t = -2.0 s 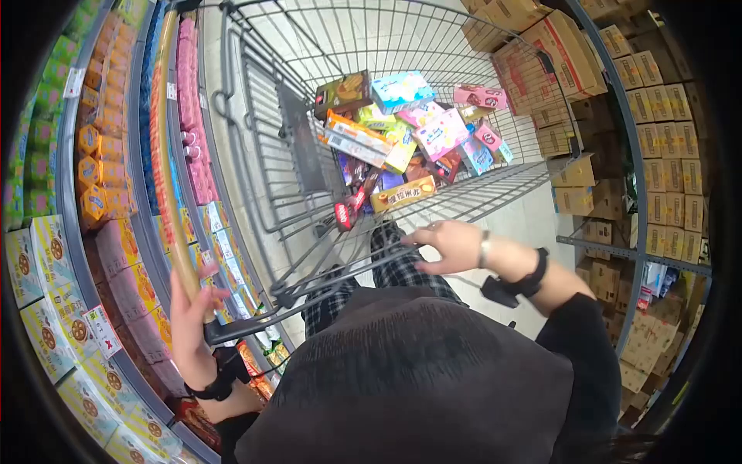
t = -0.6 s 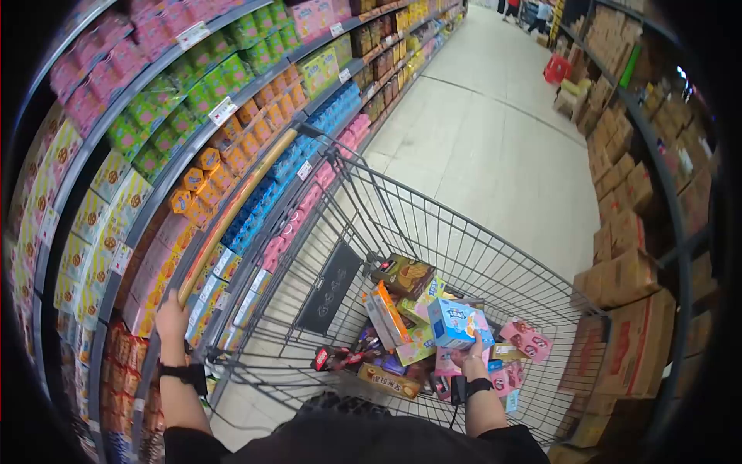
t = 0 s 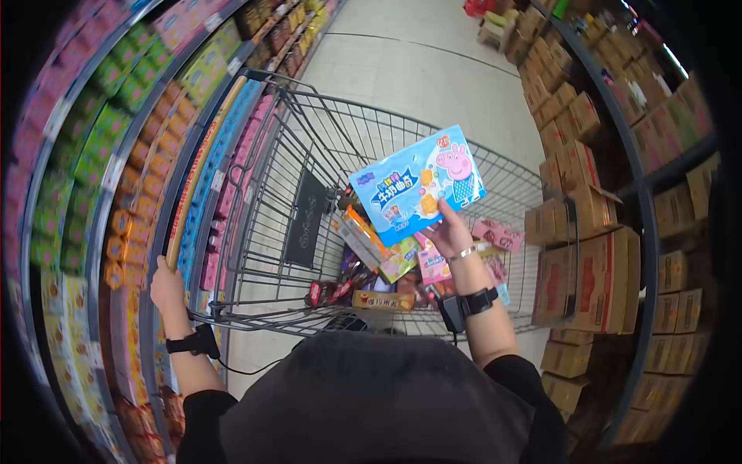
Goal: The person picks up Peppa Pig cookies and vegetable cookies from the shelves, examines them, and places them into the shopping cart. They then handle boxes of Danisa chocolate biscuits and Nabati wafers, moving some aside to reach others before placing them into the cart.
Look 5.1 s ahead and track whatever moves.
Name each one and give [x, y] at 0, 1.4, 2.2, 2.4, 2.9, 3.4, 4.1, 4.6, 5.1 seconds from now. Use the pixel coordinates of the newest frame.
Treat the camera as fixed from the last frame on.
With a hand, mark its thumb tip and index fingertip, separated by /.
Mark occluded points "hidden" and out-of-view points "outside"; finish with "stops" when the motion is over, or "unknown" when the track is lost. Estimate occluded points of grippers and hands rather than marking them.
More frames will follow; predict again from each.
wire shopping cart: [388, 232] [358, 282] [349, 195] [343, 167] [357, 119] [392, 120] stops
blue Peppa Pig cookie box: [417, 186] [389, 289] [271, 152] [267, 126] [281, 96] [106, 75] hidden hidden hidden
left hand: [174, 271]/[161, 260] [212, 191]/[212, 181] [224, 127]/[225, 126] [228, 111]/[228, 109] [212, 92]/[205, 78] [65, 94]/[61, 74] unknown
right hand: [440, 203]/[433, 196] [393, 319]/[405, 317] [273, 192]/[284, 180] [262, 160]/[274, 148] [284, 119]/[286, 99] [331, 179]/[337, 162] [328, 190]/[334, 185] [291, 178]/[302, 171] [317, 177]/[323, 175]

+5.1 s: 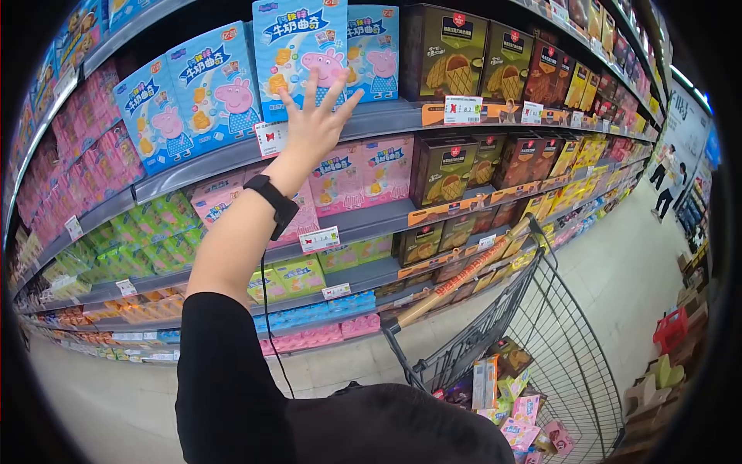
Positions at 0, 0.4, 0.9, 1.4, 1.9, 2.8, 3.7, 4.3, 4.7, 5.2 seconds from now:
wire shopping cart: [510, 360] [510, 360] [510, 360] [510, 360] [510, 360] [496, 396] [500, 393] [516, 362] stops
blue Peppa Pig cookie box: [300, 56] [297, 59] [311, 62] [328, 66] [294, 60] hidden hidden hidden hidden hidden
green Peppa Pig vegetable cookie box: [514, 387] [514, 387] [514, 387] [514, 387] [514, 387] [514, 387] [537, 388] [517, 356] [486, 319] [487, 333]
left hand: [345, 113]/[359, 94] [354, 115]/[354, 87] [359, 125]/[353, 96] [378, 127]/[376, 102] [361, 112]/[342, 95] [423, 298]/[430, 276] [431, 294]/[435, 271] [504, 344]/[525, 325] [500, 323]/[473, 322] [492, 336]/[468, 331]
right hand: [478, 436]/[478, 431] [476, 441]/[475, 436] [476, 450]/[476, 446] [477, 454]/[478, 450] [479, 453]/[480, 449] [588, 332]/[576, 336] [552, 393]/[550, 400] [541, 351]/[526, 352] [503, 415]/[495, 419] [493, 407]/[483, 408]

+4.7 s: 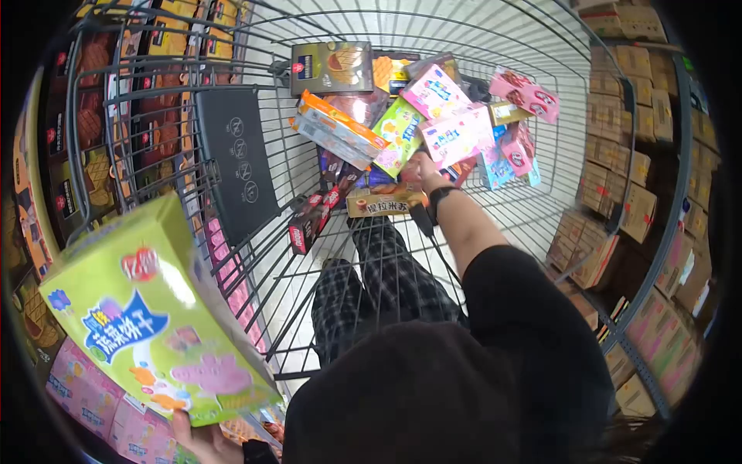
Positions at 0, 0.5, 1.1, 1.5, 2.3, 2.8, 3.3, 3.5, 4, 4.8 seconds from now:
green Peppa Pig vegetable cookie box: [162, 319] [188, 285] [137, 421] outside [120, 288] [119, 281] [114, 288] stops
green Peppa Pig vegetable cookie box: [398, 136] [397, 127] [414, 147] [422, 167] [412, 398] [321, 401] outside [161, 458] [192, 452] [155, 391]
left hand: [169, 412]/[169, 380] [192, 375]/[185, 345] [194, 460]/[177, 424] outside/[178, 463] [141, 300]/[135, 307] [139, 291]/[139, 298] outside outside outside/[148, 452] [178, 401]/[161, 404]
right hand: [416, 151]/[412, 160] [393, 143]/[384, 156] [422, 137]/[416, 150] [435, 183]/[431, 179] outside/[416, 444] outside/[348, 442] outside outside [209, 457]/outside [223, 421]/[205, 430]

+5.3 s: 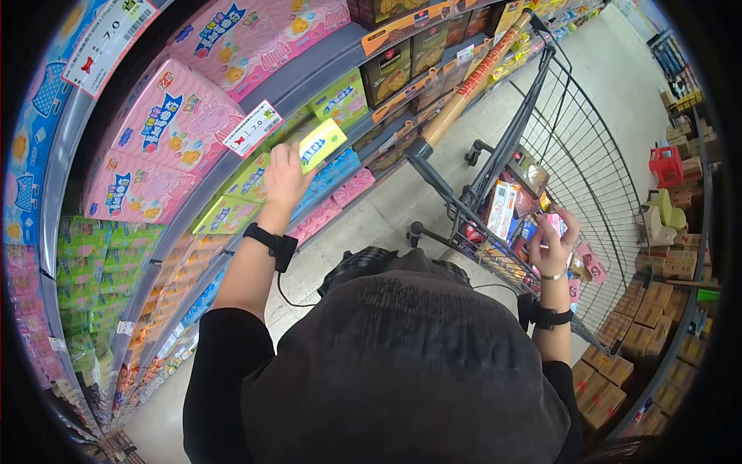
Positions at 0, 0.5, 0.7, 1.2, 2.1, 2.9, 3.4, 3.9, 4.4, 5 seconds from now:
wire shopping cart: [536, 191] [536, 191] [536, 191] [524, 219] [514, 238] [524, 183] stops
green Peppa Pig vegetable cookie box: [313, 145] [307, 123] [300, 140] stops
pink Peppa Pig cookie box: [550, 262] [550, 262] [550, 262] [550, 262] [541, 269] [555, 215] [473, 214] [495, 211] [565, 214] [398, 191]
pink Peppa Pig cookie box: [558, 228] [558, 228] [558, 228] [558, 228] [558, 228] [558, 228] [552, 230] [567, 217] [635, 212] [510, 226]
left hand: [313, 168]/[299, 140] [291, 154]/[282, 133] [309, 143]/[294, 122] unknown
right hand: [544, 231]/[541, 217] [550, 238]/[549, 222] [600, 251]/[605, 236] unknown

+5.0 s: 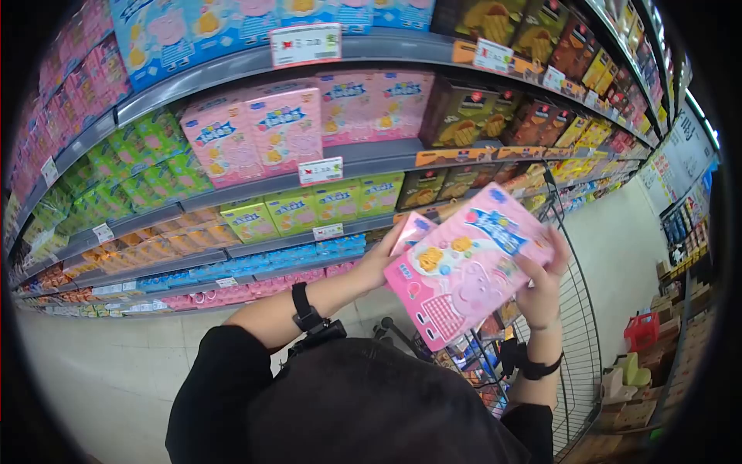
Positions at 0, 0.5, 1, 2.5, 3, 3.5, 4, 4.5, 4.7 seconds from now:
pink Peppa Pig cookie box: [410, 235] [314, 215] [290, 261] [306, 241] [360, 189] [424, 116] [427, 109] [422, 116] [417, 112]
pink Peppa Pig cookie box: [470, 264] [348, 201] [382, 116] [351, 114] stops
left hand: [420, 257]/[411, 214] [327, 234]/[301, 196] [265, 268]/[244, 242] [272, 279]/[255, 261] [299, 260]/[302, 259] [291, 263]/[292, 251] [283, 270]/[283, 256] [300, 271]/[301, 259] [299, 270]/[301, 258]
right hand: [516, 272]/[518, 261] [373, 161]/[390, 131] [407, 132]/[418, 95] [378, 174]/[344, 206] [390, 182]/[399, 155] [447, 116]/[454, 90] [456, 105]/[460, 76] [450, 117]/[456, 83] [447, 113]/[448, 83]

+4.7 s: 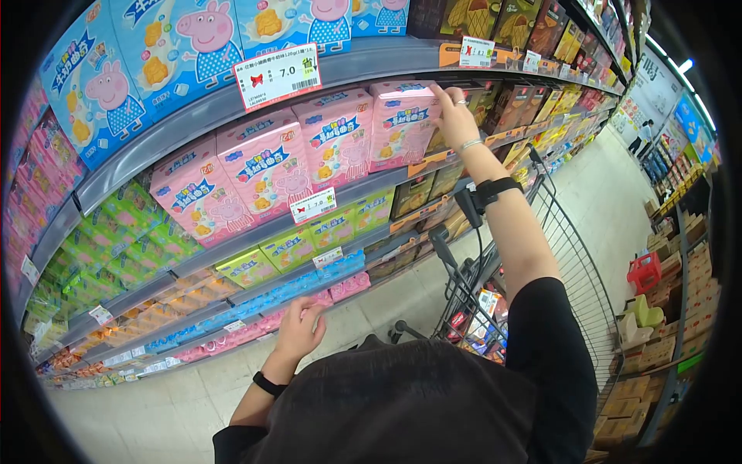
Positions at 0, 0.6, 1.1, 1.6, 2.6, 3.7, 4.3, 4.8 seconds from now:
wire shopping cart: [510, 290] [510, 290] [510, 290] [510, 290] [510, 290] [531, 341] [530, 353] [530, 355]
pink Peppa Pig cookie box: [403, 124] [408, 126] [403, 129] [405, 124] [388, 138] stops
left hand: [321, 319]/[320, 308] [310, 323]/[307, 312] [345, 222]/[349, 205] [401, 126]/[396, 83] [469, 205]/[480, 187] [516, 334]/[514, 331] [509, 333]/[501, 333] [513, 333]/[500, 333]
right hand: [438, 122]/[435, 89] [443, 116]/[442, 92] [441, 111]/[440, 91] [453, 111]/[449, 85] [574, 323]/[555, 311] [646, 346]/[639, 345] [539, 407]/[539, 409] [550, 404]/[550, 411]

